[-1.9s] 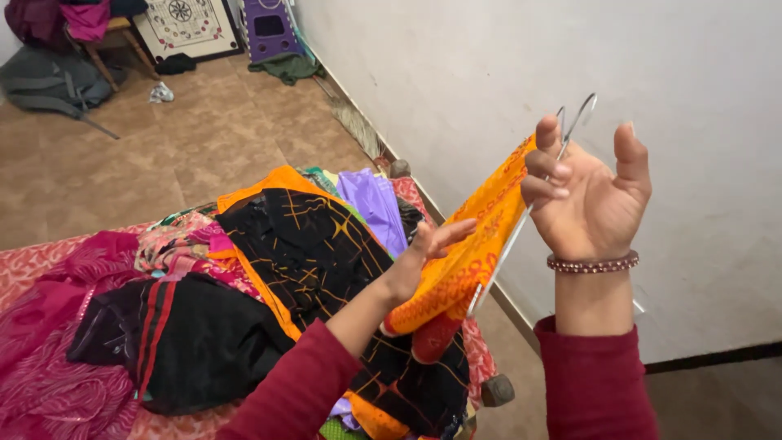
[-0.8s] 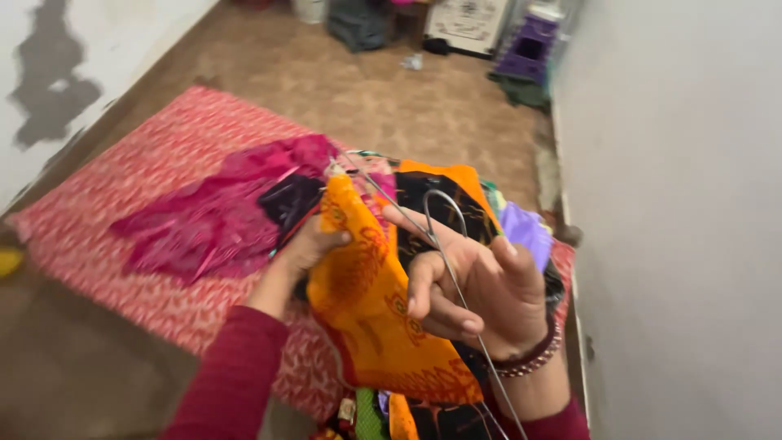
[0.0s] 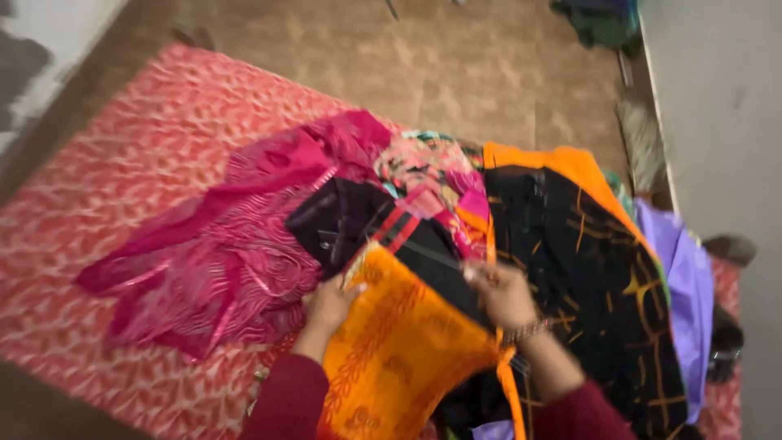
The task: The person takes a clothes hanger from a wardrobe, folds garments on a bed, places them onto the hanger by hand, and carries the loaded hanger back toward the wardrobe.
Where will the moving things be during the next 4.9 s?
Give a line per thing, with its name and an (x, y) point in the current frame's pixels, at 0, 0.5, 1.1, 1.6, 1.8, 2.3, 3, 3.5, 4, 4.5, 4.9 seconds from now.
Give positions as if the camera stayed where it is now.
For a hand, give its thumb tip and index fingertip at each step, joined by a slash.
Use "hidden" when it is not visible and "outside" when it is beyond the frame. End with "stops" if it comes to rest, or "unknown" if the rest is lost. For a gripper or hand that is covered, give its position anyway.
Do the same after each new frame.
metal wire clothes hanger: (455, 265) (419, 224) stops
orange cloth with red print: (397, 348) (363, 305) stops
black cloth with orange checks: (580, 287) (580, 287) (580, 287) (580, 287) (580, 287) (580, 287) (635, 378) outside outside outside outside
left hand: (364, 282)/(351, 276) (396, 268)/(390, 244) (489, 365)/(485, 333) outside outside outside outside outside outside (704, 412)/(726, 399) outside
right hand: (470, 273)/(466, 270) (428, 242)/(449, 220) (522, 412)/(568, 404) outside outside outside outside outside outside unknown

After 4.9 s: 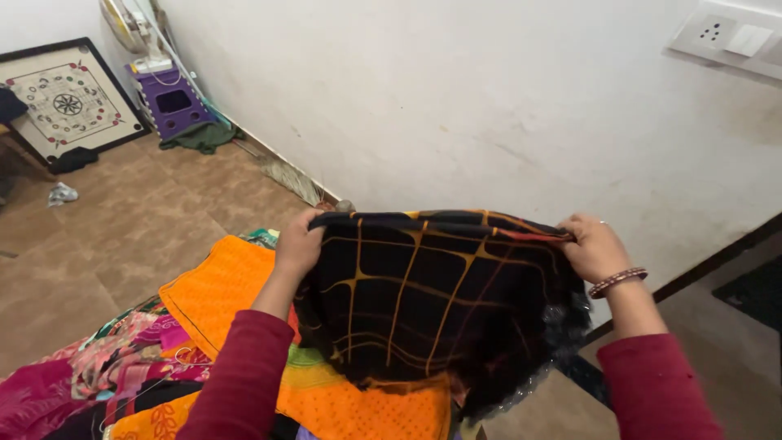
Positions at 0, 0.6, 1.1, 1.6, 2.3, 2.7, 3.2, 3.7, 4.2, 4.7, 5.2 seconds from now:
black cloth with orange checks: (434, 299) (475, 270) (517, 292) (381, 252) (330, 361) (338, 373) (324, 392) (318, 390) (303, 406) (324, 374) (286, 369)
left hand: (322, 221)/(327, 214) (351, 266)/(354, 255) (272, 286)/(279, 277) (168, 181)/(174, 177) (109, 405)/(106, 386) (128, 396)/(125, 384) (142, 343)/(144, 343) unknown
right hand: (563, 238)/(555, 233) (637, 161)/(631, 161) (740, 132)/(747, 120) (630, 209)/(623, 196) (521, 418)/(516, 412) (531, 421)/(529, 415) (510, 321)/(507, 316) (473, 300)/(480, 290) (484, 376)/(489, 403) (475, 316)/(472, 324) (340, 409)/(344, 390)

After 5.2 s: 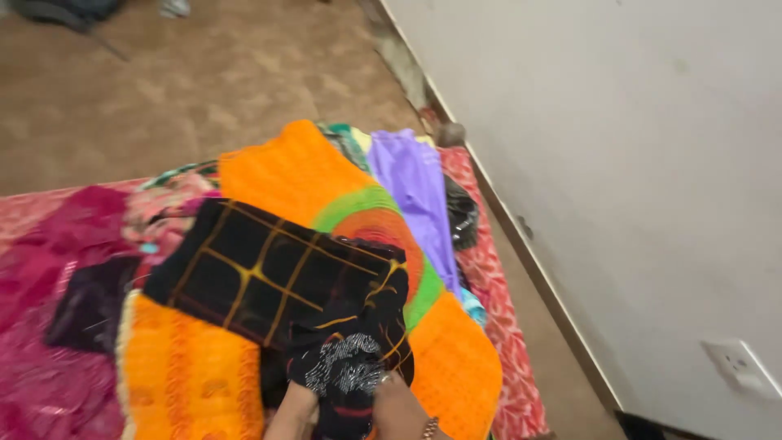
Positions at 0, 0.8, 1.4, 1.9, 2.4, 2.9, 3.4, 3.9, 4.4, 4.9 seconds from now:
metal wire clothes hanger: hidden hidden (116, 291) (116, 291) (195, 273) (187, 251) (126, 289) (103, 324) (54, 359) outside
orange cloth with red print: (189, 373) (189, 373) (189, 373) (189, 373) (189, 373) (189, 373) (189, 373) (189, 373) (189, 373) (129, 388)
black cloth with orange checks: (305, 299) outside outside (46, 414) (53, 350) (139, 373) (163, 402) (162, 395) (152, 399) (168, 350)
left hand: (330, 336)/(350, 326) outside unknown
right hand: (341, 395)/(352, 376) outside outside (250, 418)/(247, 404) (265, 314)/(268, 308) (247, 259)/(255, 247) (218, 276)/(229, 291) (203, 340)/(196, 289) (211, 335)/(198, 322) (199, 274)/(177, 255)

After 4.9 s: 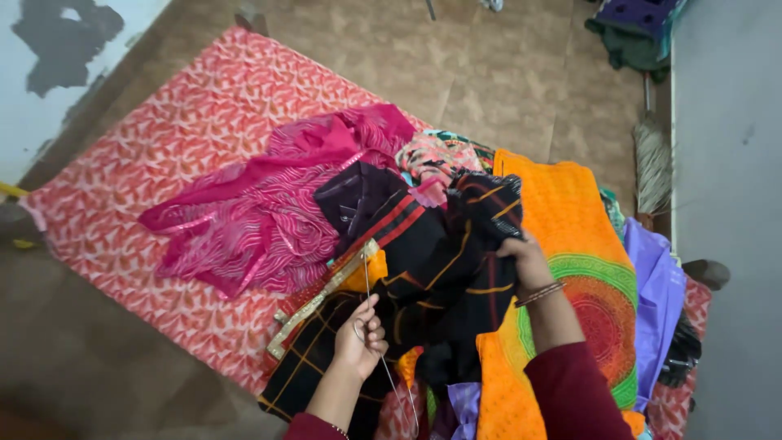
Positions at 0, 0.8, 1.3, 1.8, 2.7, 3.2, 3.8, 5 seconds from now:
metal wire clothes hanger: (371, 328) outside outside outside outside outside outside (748, 401)
orange cloth with red print: (364, 271) (374, 423) (420, 411) (534, 349) (594, 368) outside outside outside
black cloth with orange checks: (434, 281) outside outside outside outside outside outside outside
left hand: (369, 310)/(375, 295) (401, 362)/(418, 320) (422, 351)/(450, 297) (475, 399)/(520, 356) outside/(536, 396) outside/(559, 406) (542, 387)/(568, 371) outside
right hand: (502, 252)/(490, 224) outside/(420, 379) outside (496, 301)/(460, 293) (533, 280)/(520, 283) (605, 236)/(600, 238) outside/(540, 404) outside

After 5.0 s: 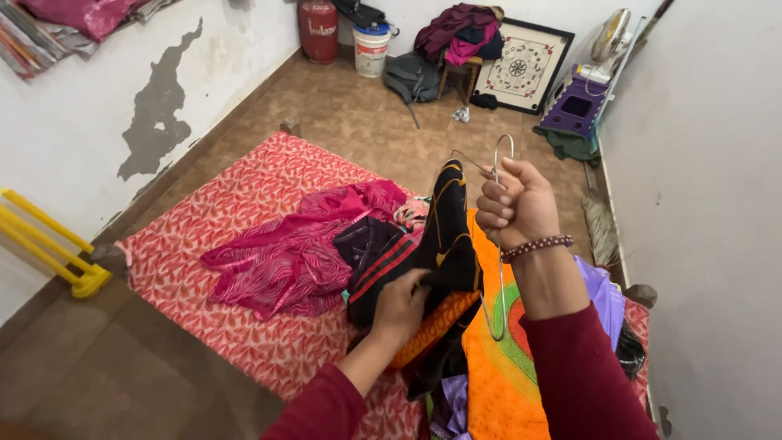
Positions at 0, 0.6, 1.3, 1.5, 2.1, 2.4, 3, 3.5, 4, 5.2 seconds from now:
metal wire clothes hanger: (496, 202) (503, 206) (511, 210) (501, 230) (488, 195) (489, 192) (483, 202) (427, 223) (424, 213) (445, 230)
orange cloth with red print: (437, 324) (437, 356) (397, 186) hidden hidden hidden (448, 353) (395, 359) (394, 337) (390, 365)
black cloth with orange checks: (447, 244) (431, 254) (433, 304) (427, 312) (426, 305) (424, 301) (425, 298) (426, 297) (405, 294) (442, 305)
left hand: (428, 285)/(430, 267) (482, 302)/(473, 280) (393, 200)/(398, 208) (389, 161)/(388, 172) (391, 180)/(397, 197) (385, 158)/(382, 177) (444, 166)/(453, 185) (445, 176)/(456, 190) (441, 162)/(455, 159) (471, 206)/(497, 206)
right hand: (506, 162)/(492, 174) (512, 177)/(496, 180) (544, 192)/(490, 193) (532, 206)/(478, 199) (507, 177)/(469, 173) (511, 176)/(470, 175) (504, 155)/(474, 170) (510, 216)/(485, 184) (409, 322)/(403, 307) (498, 199)/(495, 209)

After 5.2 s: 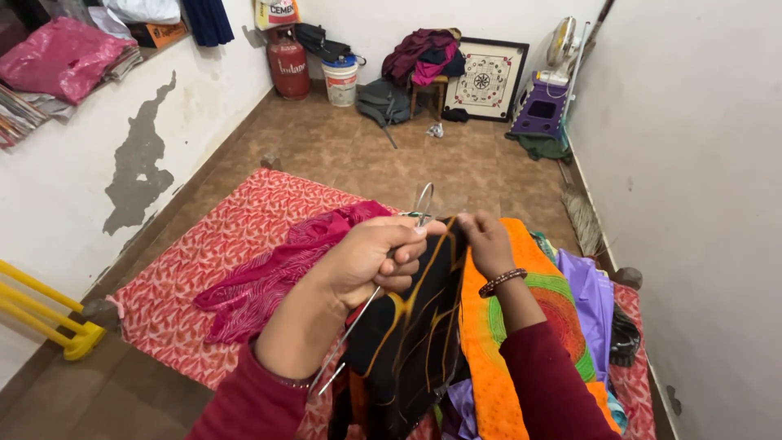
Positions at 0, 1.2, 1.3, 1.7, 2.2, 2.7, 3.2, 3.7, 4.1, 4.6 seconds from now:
metal wire clothes hanger: (397, 257) (459, 295) (470, 302) (613, 375) outside (621, 381) (448, 289) (412, 264) (419, 252) (419, 257)
orange cloth with red print: (357, 397) hidden hidden hidden hidden hidden hidden hidden hidden (340, 300)
black cloth with orange checks: (413, 330) (426, 369) (419, 376) (529, 386) outside (616, 367) (403, 308) (376, 316) (378, 304) (374, 298)
left hand: (417, 231)/(444, 227) (464, 311)/(462, 308) (475, 325)/(478, 316) (558, 343)/(550, 356) (660, 409)/(656, 385) (581, 323)/(557, 266) (366, 221)/(386, 242) (368, 257)/(362, 273) (366, 244)/(360, 248) (439, 320)/(437, 307)
right hand: (459, 219)/(458, 229) (476, 271)/(446, 263) (492, 283)/(462, 270) (670, 355)/(648, 342) outside (613, 373)/(600, 377) (460, 281)/(424, 288) (424, 266)/(412, 276) (420, 266)/(427, 258) (466, 356)/(475, 349)

